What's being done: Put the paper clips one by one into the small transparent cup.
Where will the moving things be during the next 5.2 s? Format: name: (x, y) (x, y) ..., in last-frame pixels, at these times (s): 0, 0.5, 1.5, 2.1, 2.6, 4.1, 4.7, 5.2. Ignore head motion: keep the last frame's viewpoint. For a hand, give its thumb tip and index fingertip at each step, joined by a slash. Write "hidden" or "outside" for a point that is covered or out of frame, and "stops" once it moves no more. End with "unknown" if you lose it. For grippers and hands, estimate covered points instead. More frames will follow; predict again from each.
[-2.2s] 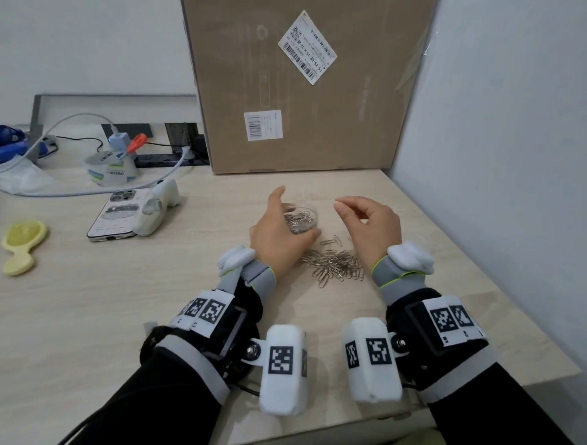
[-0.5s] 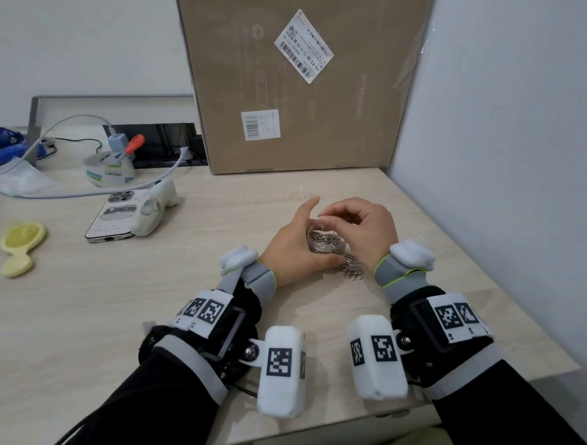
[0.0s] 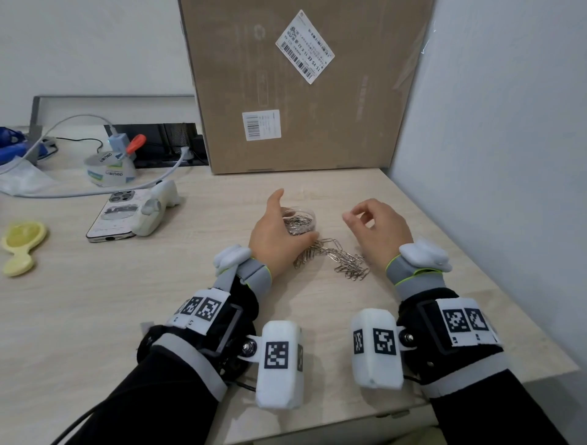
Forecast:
small transparent cup: (300, 223) (296, 221) (310, 229) (270, 210) (272, 209) (317, 236) (317, 232) (257, 222)
bunch of metal paper clips: (336, 258) (322, 251) (349, 264) (349, 264) (290, 252) (333, 264) stops
left hand: (318, 231)/(283, 187) (314, 229)/(279, 190) (327, 244)/(296, 190) (289, 208)/(247, 185) (290, 208)/(251, 187) (339, 256)/(310, 195) (336, 249)/(307, 192) (270, 225)/(240, 203)
right hand: (344, 213)/(349, 215) (324, 258)/(326, 246) (327, 212)/(326, 209) (304, 237)/(312, 216) (294, 251)/(296, 247) (315, 208)/(314, 201) (320, 197)/(314, 199) (367, 194)/(342, 212)

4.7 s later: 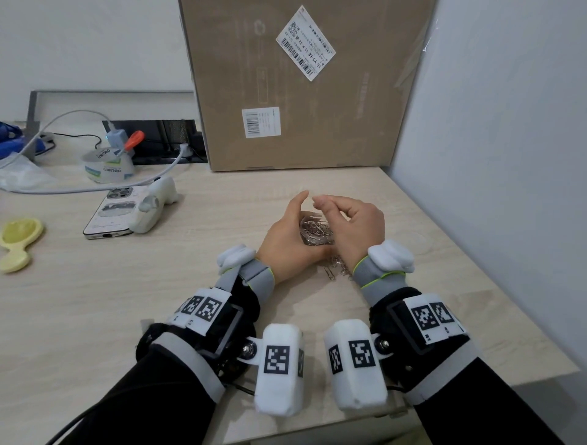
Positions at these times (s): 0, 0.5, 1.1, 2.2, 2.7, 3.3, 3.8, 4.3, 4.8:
small transparent cup: (316, 230) (256, 220) (249, 223) (249, 223) (249, 223) (260, 220) (270, 217) (283, 219) (299, 223)
bunch of metal paper clips: (334, 266) (334, 266) (335, 258) (319, 256) (320, 251) (316, 253) (316, 253) (310, 249) (331, 256)
left hand: (335, 248)/(307, 191) (269, 223)/(239, 201) (322, 223)/(304, 206) (305, 204)/(315, 261) (310, 209)/(316, 224) (279, 211)/(261, 182) (282, 220)/(246, 191) (298, 223)/(263, 191) (316, 227)/(284, 188)
right hand: (320, 195)/(314, 198) (367, 193)/(342, 211) (357, 207)/(334, 223) (331, 223)/(325, 265) (329, 221)/(315, 232) (327, 224)/(322, 232) (299, 273)/(303, 244) (314, 250)/(309, 243) (331, 219)/(330, 214)

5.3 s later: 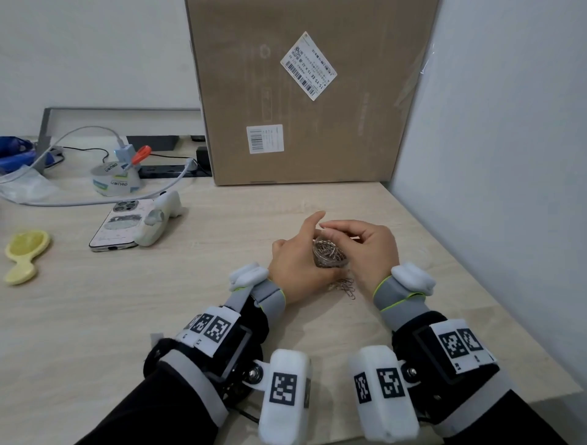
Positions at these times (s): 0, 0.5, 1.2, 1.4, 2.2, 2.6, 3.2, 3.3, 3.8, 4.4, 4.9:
small transparent cup: (329, 252) (315, 241) (305, 234) (305, 235) (323, 246) (324, 247) (282, 226) (282, 224) (284, 226) (317, 244) (306, 235)
bunch of metal paper clips: (345, 286) (345, 286) (328, 273) (324, 270) (336, 278) (336, 278) (306, 264) (307, 262) (313, 264) (328, 273) (328, 273)
left hand: (351, 270)/(324, 210) (338, 253)/(305, 208) (320, 241)/(289, 206) (321, 241)/(290, 206) (340, 259)/(311, 207) (344, 262)/(313, 207) (299, 226)/(259, 199) (299, 227)/(260, 198) (301, 228)/(265, 202) (341, 257)/(306, 205) (325, 244)/(288, 200)
right hand: (324, 228)/(323, 224) (345, 224)/(341, 228) (335, 278)/(332, 266) (335, 269)/(333, 264) (353, 216)/(355, 218) (335, 221)/(327, 217) (286, 274)/(296, 251) (291, 267)/(298, 256) (307, 255)/(304, 248) (321, 223)/(320, 213) (347, 211)/(335, 205)

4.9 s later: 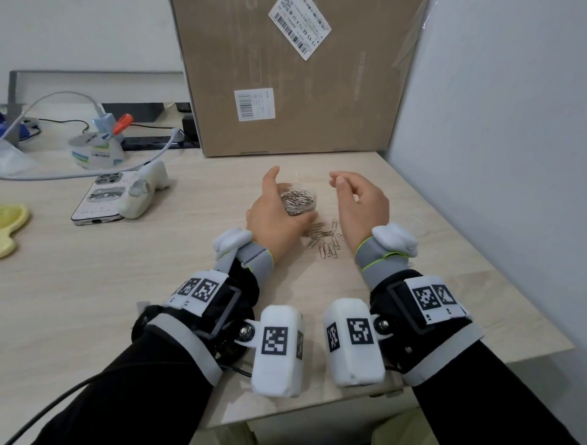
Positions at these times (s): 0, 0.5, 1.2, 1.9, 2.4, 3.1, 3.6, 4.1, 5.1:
small transparent cup: (299, 202) (278, 196) (276, 195) (275, 195) (280, 195) (270, 194) (270, 194) (271, 195) (293, 205)
bunch of metal paper clips: (323, 239) (323, 239) (317, 238) (312, 235) (313, 235) (309, 235) (308, 233) (306, 232) (316, 239)
left hand: (319, 212)/(280, 167) (293, 199)/(255, 170) (292, 198)/(254, 170) (291, 198)/(253, 171) (296, 197)/(260, 169) (285, 194)/(249, 172) (286, 194)/(251, 173) (286, 195)/(251, 173) (313, 212)/(284, 177)
right hand: (342, 177)/(330, 171) (364, 196)/(354, 219) (327, 193)/(311, 215) (330, 185)/(323, 219) (435, 184)/(404, 224) (325, 190)/(318, 221) (325, 209)/(314, 218) (303, 245)/(306, 227) (335, 191)/(337, 193)

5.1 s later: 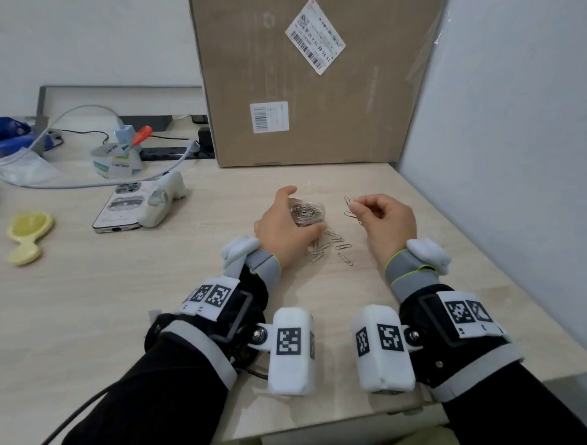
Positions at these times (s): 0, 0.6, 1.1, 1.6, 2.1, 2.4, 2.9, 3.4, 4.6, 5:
small transparent cup: (308, 216) (333, 226) (285, 202) (284, 200) (286, 202) (287, 203) (288, 203) (292, 205) (338, 230) (307, 210)
bunch of metal paper clips: (332, 247) (332, 247) (332, 247) (305, 248) (325, 245) (319, 246) (320, 246) (320, 244) (344, 254) (344, 254)
left hand: (328, 224)/(299, 189) (357, 240)/(334, 194) (304, 203)/(265, 178) (301, 201)/(259, 178) (303, 203)/(267, 182) (304, 204)/(268, 183) (305, 204)/(270, 183) (310, 206)/(274, 183) (353, 251)/(331, 193) (324, 216)/(294, 181)
right hand: (350, 202)/(352, 205) (333, 205)/(329, 200) (317, 226)/(323, 217) (290, 246)/(281, 244) (332, 224)/(327, 218) (321, 242)/(317, 233) (324, 248)/(326, 244) (326, 240)/(328, 240) (339, 207)/(338, 205) (383, 180)/(360, 197)

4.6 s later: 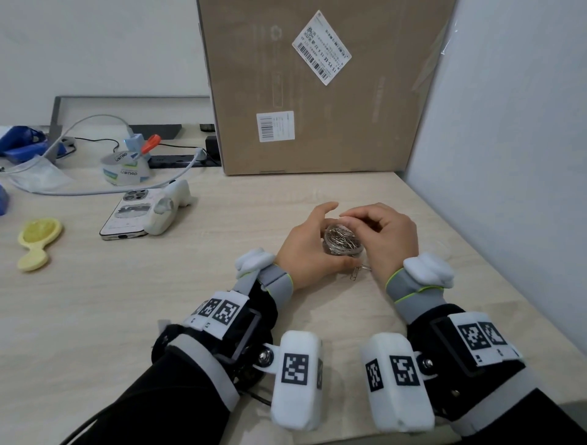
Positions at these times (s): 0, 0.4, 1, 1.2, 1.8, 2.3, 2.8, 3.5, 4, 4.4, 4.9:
small transparent cup: (342, 240) (311, 219) (297, 217) (300, 218) (301, 216) (302, 216) (303, 217) (306, 220) (310, 222) (313, 226) (338, 235)
bunch of metal paper clips: (359, 271) (359, 271) (359, 271) (359, 271) (359, 271) (359, 271) (339, 262) (330, 255) (342, 255) (365, 223) (345, 225)
left hand: (357, 262)/(336, 203) (328, 226)/(298, 190) (313, 220)/(279, 191) (315, 220)/(280, 192) (316, 219)/(280, 191) (316, 218)/(280, 192) (318, 218)/(282, 193) (323, 222)/(288, 195) (330, 227)/(296, 197) (334, 233)/(301, 195) (356, 255)/(334, 202)
right hand: (343, 217)/(342, 216) (388, 191)/(365, 207) (416, 197)/(384, 234) (417, 199)/(384, 236) (360, 233)/(357, 233) (371, 273)/(347, 242) (339, 257)/(337, 249) (336, 249)/(334, 245) (338, 249)/(333, 242) (360, 214)/(355, 210) (334, 213)/(329, 212)

